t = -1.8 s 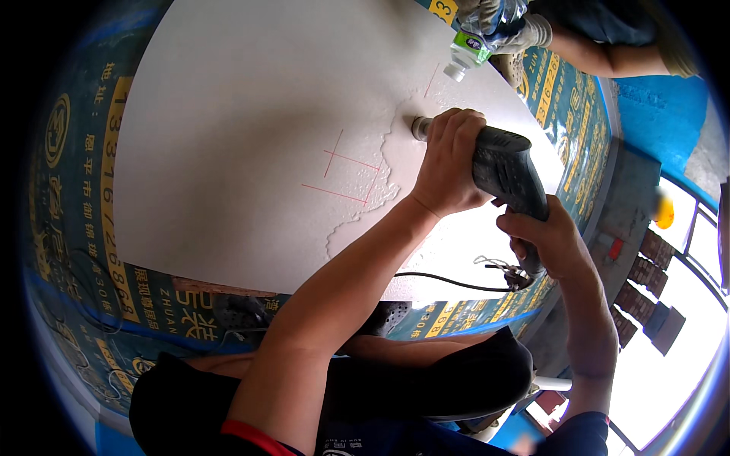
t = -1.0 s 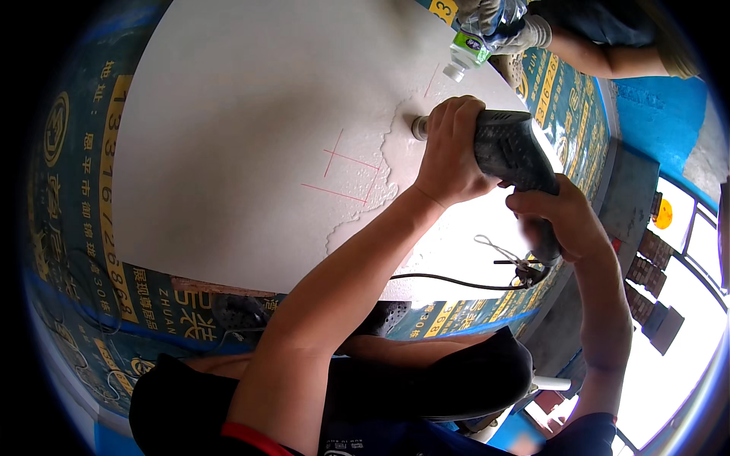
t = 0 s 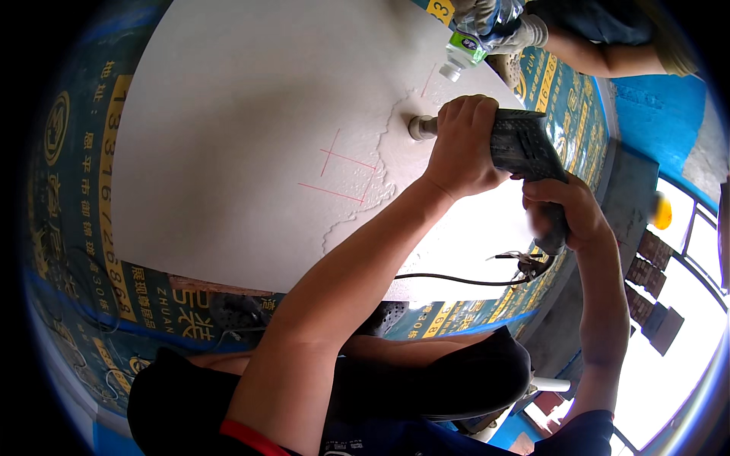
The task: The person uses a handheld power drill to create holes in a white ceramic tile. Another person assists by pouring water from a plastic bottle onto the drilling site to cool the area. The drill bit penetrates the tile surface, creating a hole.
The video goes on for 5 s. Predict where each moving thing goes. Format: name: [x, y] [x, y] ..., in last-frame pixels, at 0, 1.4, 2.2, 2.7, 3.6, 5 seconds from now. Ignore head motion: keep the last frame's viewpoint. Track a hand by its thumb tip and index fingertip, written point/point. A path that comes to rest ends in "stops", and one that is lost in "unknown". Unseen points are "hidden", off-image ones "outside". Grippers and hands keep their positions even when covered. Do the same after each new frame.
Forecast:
dark grey corded power drill: [518, 144] [521, 159] [516, 169] [509, 172] [503, 166] [504, 149]
left hand: [511, 161]/[498, 106] [512, 171]/[505, 119] [507, 177]/[502, 126] [502, 177]/[498, 129] [496, 173]/[489, 119] [502, 164]/[486, 105]
right hand: [527, 185]/[530, 196] [529, 203]/[518, 194] [516, 214]/[507, 205] [508, 222]/[501, 210] [501, 218]/[498, 212] [512, 198]/[512, 203]

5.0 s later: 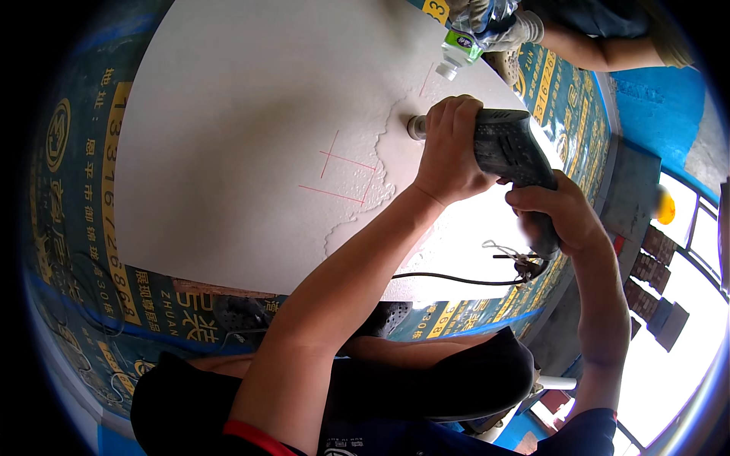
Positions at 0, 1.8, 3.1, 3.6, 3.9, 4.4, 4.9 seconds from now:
dark grey corded power drill: [503, 146] [520, 151] [518, 160] [515, 168] [513, 173] [507, 175] [502, 167]
left hand: [502, 162]/[484, 103] [513, 168]/[502, 114] [506, 175]/[502, 119] [505, 178]/[501, 124] [503, 181]/[500, 127] [498, 178]/[496, 128] [491, 170]/[487, 119]
right hand: [512, 196]/[512, 200] [530, 197]/[521, 196] [522, 203]/[517, 209] [516, 210]/[504, 201] [511, 217]/[501, 204] [503, 221]/[496, 209] [498, 217]/[496, 213]

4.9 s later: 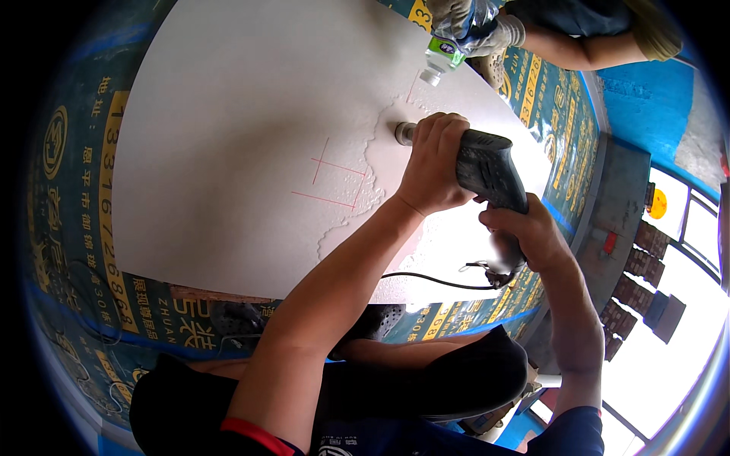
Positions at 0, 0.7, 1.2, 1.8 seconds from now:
dark grey corded power drill: [486, 168] [487, 150] [487, 142] [502, 145]
left hand: [476, 171]/[470, 123] [482, 164]/[467, 109] [486, 161]/[466, 107] [494, 163]/[484, 113]
right hand: [483, 216]/[482, 212] [491, 196]/[498, 205] [497, 189]/[501, 195] [511, 185]/[505, 185]

